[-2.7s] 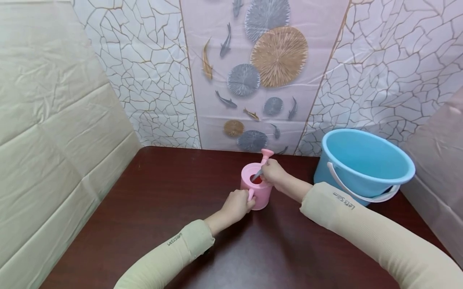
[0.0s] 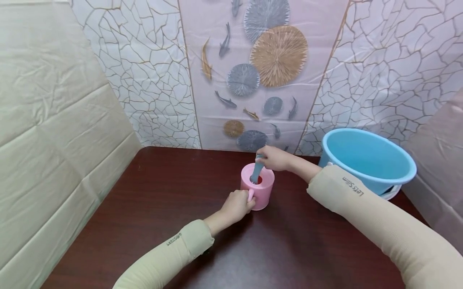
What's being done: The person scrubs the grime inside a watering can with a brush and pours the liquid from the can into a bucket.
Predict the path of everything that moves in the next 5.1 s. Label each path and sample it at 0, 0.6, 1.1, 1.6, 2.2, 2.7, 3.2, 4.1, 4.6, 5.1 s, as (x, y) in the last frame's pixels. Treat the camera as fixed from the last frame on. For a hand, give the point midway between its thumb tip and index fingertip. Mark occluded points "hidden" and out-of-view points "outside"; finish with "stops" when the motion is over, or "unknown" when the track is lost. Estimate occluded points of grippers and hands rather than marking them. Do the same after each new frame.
right hand: (262, 164) (258, 169) (256, 164) (257, 175) (257, 164) (256, 173) (258, 170) (258, 175) (249, 173) (251, 176)

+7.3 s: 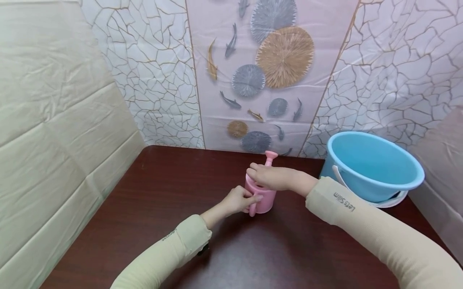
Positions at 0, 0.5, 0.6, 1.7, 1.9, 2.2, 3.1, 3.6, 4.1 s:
right hand: (258, 180) (263, 179) (264, 178) (265, 176) (268, 177) (264, 177) (269, 177) (265, 179) (265, 181)

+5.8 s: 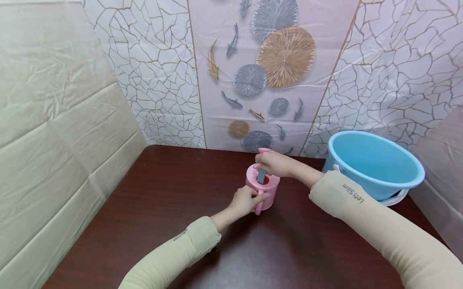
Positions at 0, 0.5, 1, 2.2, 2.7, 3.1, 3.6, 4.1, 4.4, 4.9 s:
right hand: (261, 169) (261, 171) (260, 176) (266, 181) (269, 175) (271, 181) (271, 175) (268, 182) (264, 180) (263, 167)

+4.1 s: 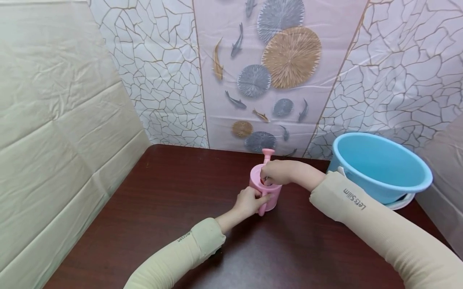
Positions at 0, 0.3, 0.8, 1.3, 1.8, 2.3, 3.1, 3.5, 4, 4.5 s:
right hand: (272, 183) (267, 181) (266, 168) (267, 168) (266, 173) (263, 179) (271, 173) stops

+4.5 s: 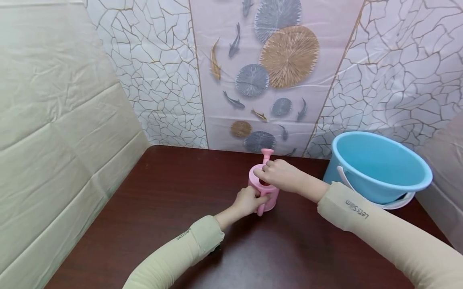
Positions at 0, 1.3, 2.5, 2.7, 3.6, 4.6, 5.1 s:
right hand: (270, 172) (265, 180) (268, 173) (269, 168) (269, 172) (269, 173) (270, 160)

